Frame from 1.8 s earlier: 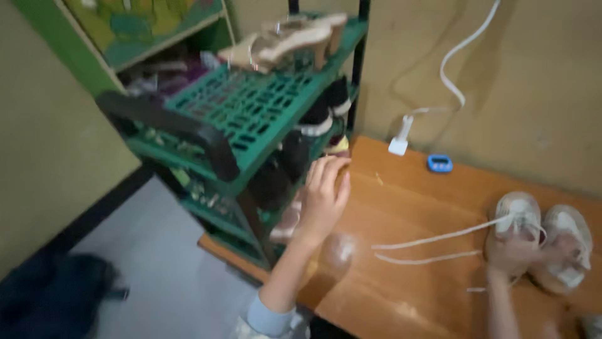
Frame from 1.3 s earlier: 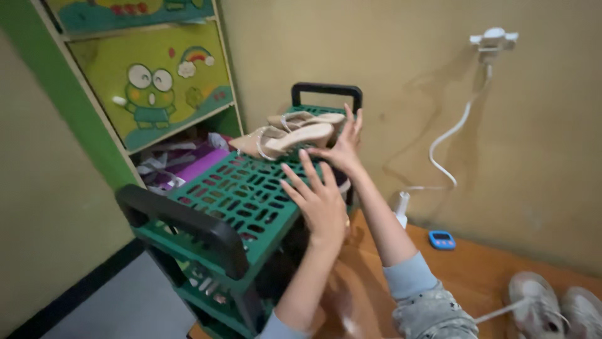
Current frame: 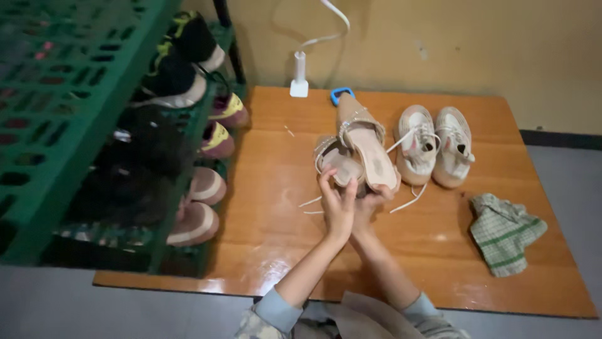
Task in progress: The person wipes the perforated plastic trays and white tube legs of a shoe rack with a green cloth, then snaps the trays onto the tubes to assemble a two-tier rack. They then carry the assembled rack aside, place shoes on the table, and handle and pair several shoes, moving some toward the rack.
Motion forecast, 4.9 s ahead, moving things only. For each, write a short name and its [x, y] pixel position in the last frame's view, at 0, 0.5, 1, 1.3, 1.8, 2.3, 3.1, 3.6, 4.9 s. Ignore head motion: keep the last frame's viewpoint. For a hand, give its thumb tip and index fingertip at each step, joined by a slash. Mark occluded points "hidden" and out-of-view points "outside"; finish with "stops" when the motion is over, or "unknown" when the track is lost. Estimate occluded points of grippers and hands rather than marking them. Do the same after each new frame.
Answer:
beige heeled mule: [337, 165] [330, 169] [322, 163] [328, 163] [385, 139] stops
beige heeled mule: [365, 141] [352, 152] [373, 161] stops
all-black canvas shoe: [118, 196] [118, 196] [118, 196] [118, 196] [118, 196] [104, 192] [266, 178] [289, 173] [326, 147]
all-black canvas shoe: [141, 141] [141, 141] [141, 141] [141, 141] [141, 141] [124, 154] [306, 155] [321, 156] [357, 146]
black sneaker with lime trim: [196, 42] [196, 42] [196, 42] [196, 42] [196, 42] [196, 42] [196, 42] [196, 42] [179, 46]
left hand: [354, 181]/[334, 169] [346, 194]/[319, 171] [336, 195]/[314, 169] [338, 198]/[320, 169] [255, 195]/[238, 166] [140, 169]/[98, 171] [303, 208]/[288, 210] [311, 205]/[303, 205] [192, 90]/[149, 69]
right hand: [337, 185]/[374, 187] [336, 192]/[369, 194] [363, 197]/[383, 192] [365, 195]/[386, 186] [268, 190]/[264, 171] [138, 151]/[143, 140] [310, 195]/[320, 199] [313, 184]/[320, 189] [215, 78]/[207, 46]

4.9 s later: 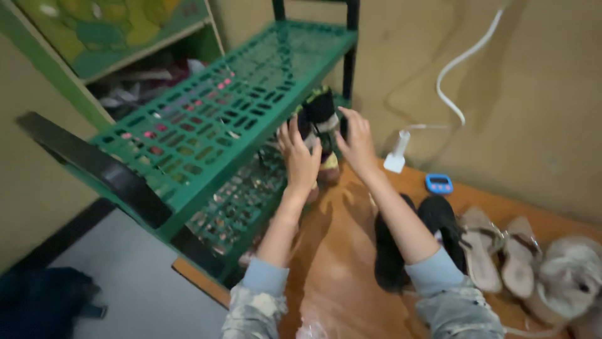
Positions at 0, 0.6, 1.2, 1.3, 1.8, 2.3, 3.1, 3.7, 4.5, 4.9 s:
black sneaker with lime trim: [303, 127] [310, 123] [450, 178] [500, 187] [540, 240] [522, 245] stops
black sneaker with lime trim: [323, 108] [330, 107] [519, 188] [577, 202] [590, 245] [577, 260] stops
purple and yellow sneaker: [315, 184] [315, 184] [315, 184] [315, 184] [315, 184] [315, 184] [315, 184] [326, 174] [320, 182] [342, 195]
purple and yellow sneaker: [328, 168] [328, 168] [328, 168] [328, 168] [328, 168] [328, 168] [328, 168] [342, 160] [351, 168] [396, 192]
left hand: [317, 140]/[294, 119] [324, 129]/[305, 117] [437, 211]/[426, 192] [481, 219]/[471, 199] [512, 282]/[515, 243] [359, 279]/[360, 266] [349, 289]/[349, 280] [338, 192]/[325, 176] [329, 182]/[321, 179] [367, 195]/[355, 191]
right hand: [338, 136]/[342, 111] [322, 106]/[340, 88] [504, 203]/[538, 206] [558, 215]/[599, 223] [557, 260]/[582, 244] [360, 271]/[356, 261] [352, 277]/[347, 274] [339, 187]/[339, 172] [348, 191]/[348, 187] [386, 232]/[397, 215]

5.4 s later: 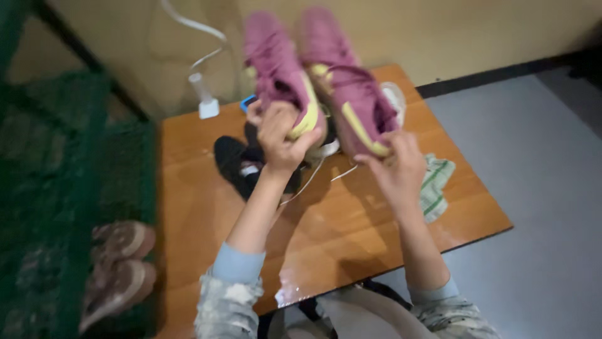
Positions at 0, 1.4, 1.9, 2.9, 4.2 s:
purple and yellow sneaker: [280, 75] [350, 74] stops
purple and yellow sneaker: [348, 85] hidden hidden hidden [403, 83]
pale pink strap shoe: [118, 290] [118, 290] [126, 312] [149, 287] [358, 208]
pale pink strap shoe: [124, 241] [124, 241] [147, 258] [190, 247] [408, 207]
left hand: [319, 127]/[299, 120] [173, 251]/[170, 241] [139, 270]/[109, 279] [204, 300]/[191, 297] [388, 271]/[361, 262]
right hand: [357, 156]/[383, 137] [195, 230]/[190, 226] [151, 260]/[133, 247] [229, 280]/[233, 258] [410, 241]/[436, 243]

